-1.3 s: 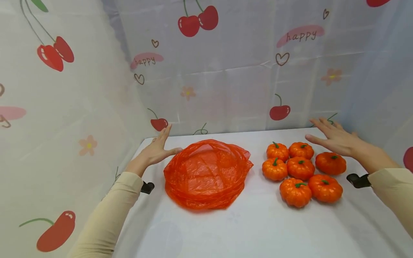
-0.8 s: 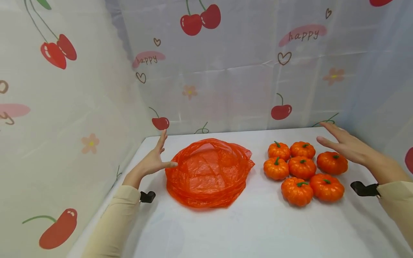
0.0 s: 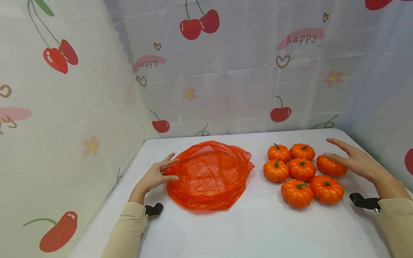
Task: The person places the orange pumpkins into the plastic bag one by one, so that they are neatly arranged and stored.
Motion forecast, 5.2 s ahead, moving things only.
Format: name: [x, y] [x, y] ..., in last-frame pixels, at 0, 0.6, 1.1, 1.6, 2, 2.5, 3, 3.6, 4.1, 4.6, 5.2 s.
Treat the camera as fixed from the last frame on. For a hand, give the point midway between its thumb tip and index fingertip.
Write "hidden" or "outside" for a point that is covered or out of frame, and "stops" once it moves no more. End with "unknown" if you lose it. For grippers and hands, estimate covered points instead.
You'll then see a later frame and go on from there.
small orange pumpkin: [332, 166] [332, 166] [331, 163] [331, 162] [331, 154] [317, 147] [294, 144] [258, 143] [237, 143] [219, 144] [201, 149]
left hand: [180, 168] [180, 174] stops
right hand: [328, 147] [326, 160] [327, 163] [327, 161] [326, 153] [312, 146] [290, 143] [255, 144] [234, 144] [217, 145] [198, 151]

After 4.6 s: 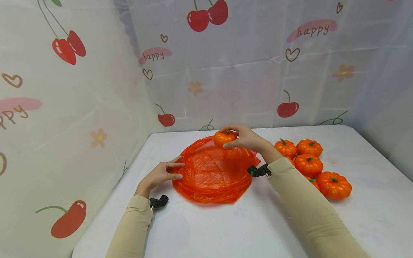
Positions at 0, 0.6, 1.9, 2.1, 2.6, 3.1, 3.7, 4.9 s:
small orange pumpkin: [225, 139] [207, 144] [197, 154] stops
right hand: [223, 140] [204, 145] [195, 157] [197, 155] [207, 146] [220, 155] [244, 167] [307, 163]

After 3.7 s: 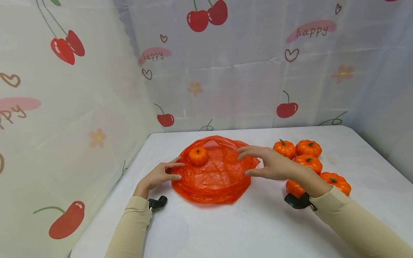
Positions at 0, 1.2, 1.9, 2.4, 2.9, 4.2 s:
small orange pumpkin: [336, 183] [336, 183] [336, 183] [336, 183] [335, 188] [336, 171]
right hand: [243, 168] [307, 163] [323, 171] [329, 181] [336, 187] [340, 171]

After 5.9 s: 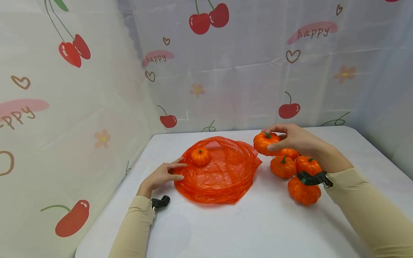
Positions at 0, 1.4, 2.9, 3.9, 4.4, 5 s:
small orange pumpkin: [267, 143] [223, 138] [217, 148] stops
right hand: [267, 143] [223, 138] [216, 149] [218, 149] [225, 148] [236, 155]

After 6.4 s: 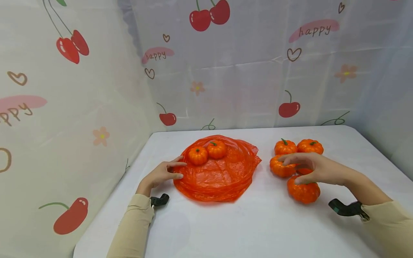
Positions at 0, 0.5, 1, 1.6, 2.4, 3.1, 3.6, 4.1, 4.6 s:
small orange pumpkin: [303, 190] [303, 190] [302, 188] [305, 190] [300, 179] [278, 162] [266, 155] [248, 148] [236, 147]
right hand: [289, 173] [300, 181] [304, 189] [311, 192] [305, 179] [279, 162] [264, 155] [247, 148] [232, 148]

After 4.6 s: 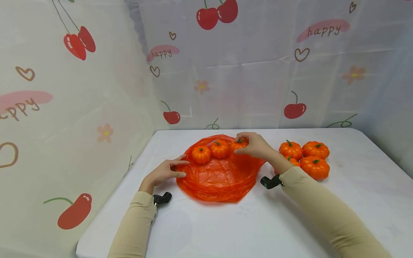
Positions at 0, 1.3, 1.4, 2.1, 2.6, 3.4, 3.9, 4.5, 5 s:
right hand: [237, 148] [233, 153] [233, 153] [237, 152] [243, 154] [265, 160] [283, 163] [304, 160] [314, 163]

